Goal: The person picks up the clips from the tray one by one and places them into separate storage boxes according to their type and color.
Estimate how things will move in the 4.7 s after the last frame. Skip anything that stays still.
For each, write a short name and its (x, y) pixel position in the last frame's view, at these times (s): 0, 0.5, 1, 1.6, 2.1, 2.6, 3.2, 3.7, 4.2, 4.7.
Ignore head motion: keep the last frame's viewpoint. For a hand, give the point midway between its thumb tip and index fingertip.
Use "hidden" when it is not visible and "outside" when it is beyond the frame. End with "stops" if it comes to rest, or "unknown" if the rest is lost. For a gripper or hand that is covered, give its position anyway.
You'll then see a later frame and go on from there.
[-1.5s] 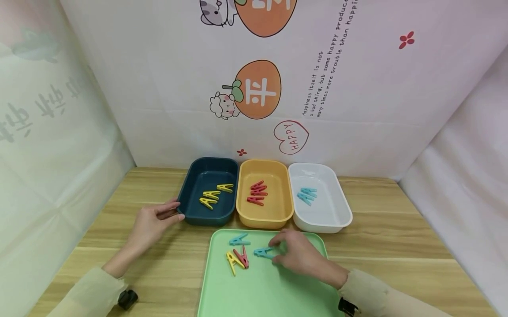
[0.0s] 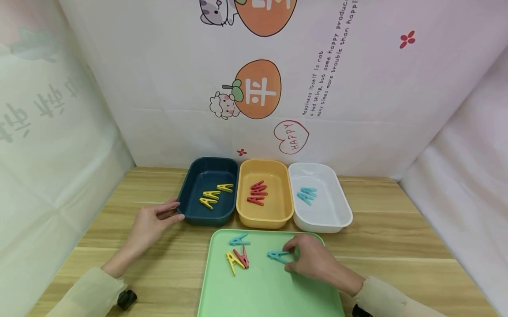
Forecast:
light blue clothespin: (278, 256) (281, 257) (286, 259) (289, 258) (291, 257) (301, 240) (315, 210) (316, 197) (311, 194) (309, 195)
right hand: (289, 262) (292, 261) (297, 261) (300, 261) (302, 259) (313, 242) (328, 214) (328, 198) (323, 194) (318, 194)

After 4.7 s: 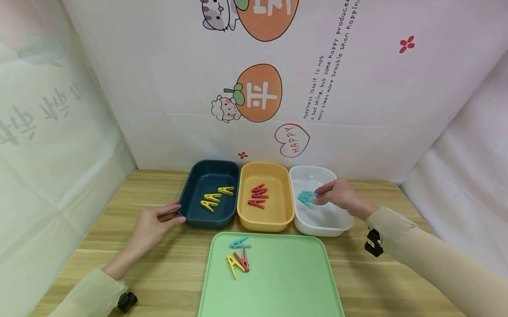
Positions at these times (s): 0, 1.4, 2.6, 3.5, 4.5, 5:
light blue clothespin: (310, 198) (307, 208) stops
red clothespin: (243, 262) (243, 262) (243, 262) (253, 265) (266, 269) (271, 268)
right hand: (318, 198) (326, 236) (265, 262) (261, 267) (278, 274) (281, 275)

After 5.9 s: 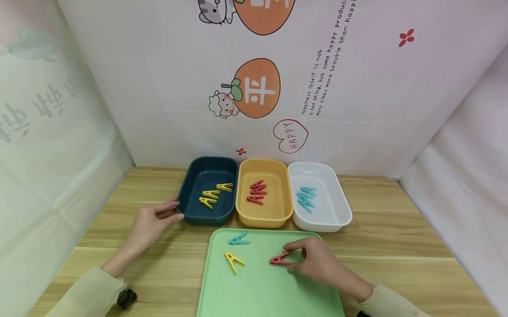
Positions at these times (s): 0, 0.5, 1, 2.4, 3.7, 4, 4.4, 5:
red clothespin: (280, 259) (283, 260) (286, 257) (288, 221) (276, 190) (272, 190) (271, 191) (275, 200)
right hand: (289, 261) (294, 262) (296, 259) (300, 222) (285, 191) (283, 191) stops

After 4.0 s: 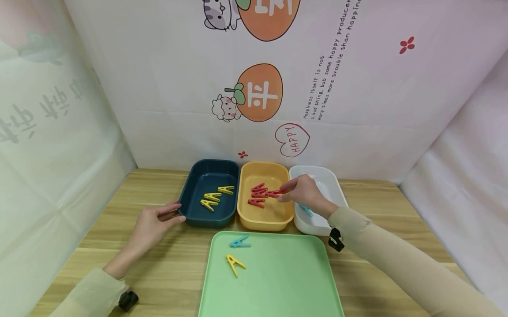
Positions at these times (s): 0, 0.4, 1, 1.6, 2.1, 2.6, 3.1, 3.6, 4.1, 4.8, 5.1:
right hand: (284, 195) (283, 194) (281, 194) (292, 199) (300, 221) (300, 245) (299, 257) (283, 256) (261, 250) (249, 249) (253, 253)

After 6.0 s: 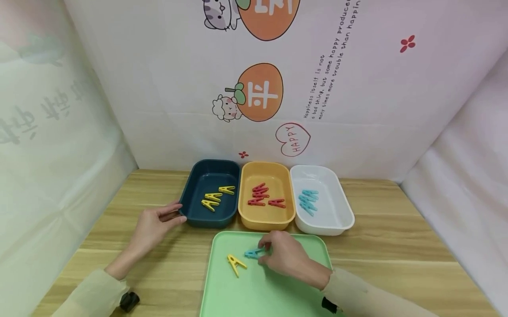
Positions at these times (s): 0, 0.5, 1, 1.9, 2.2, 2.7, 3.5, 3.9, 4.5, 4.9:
light blue clothespin: (254, 254) (256, 255) (263, 257) (274, 257) (277, 257) (281, 258) (293, 241) (306, 220) (326, 194) (325, 193)
right hand: (262, 257) (266, 260) (274, 260) (284, 256) (287, 256) (290, 259) (304, 242) (318, 220) (336, 195) (336, 193)

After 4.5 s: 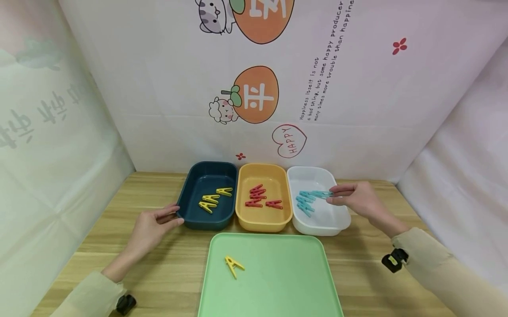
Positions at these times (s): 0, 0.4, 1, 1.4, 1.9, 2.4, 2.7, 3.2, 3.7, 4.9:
light blue clothespin: (322, 195) (321, 193) (318, 195) (319, 198) (324, 207) stops
right hand: (332, 195) (332, 194) (329, 197) (330, 198) (333, 197) (330, 215) (325, 233) (317, 255) (304, 264) (251, 272)

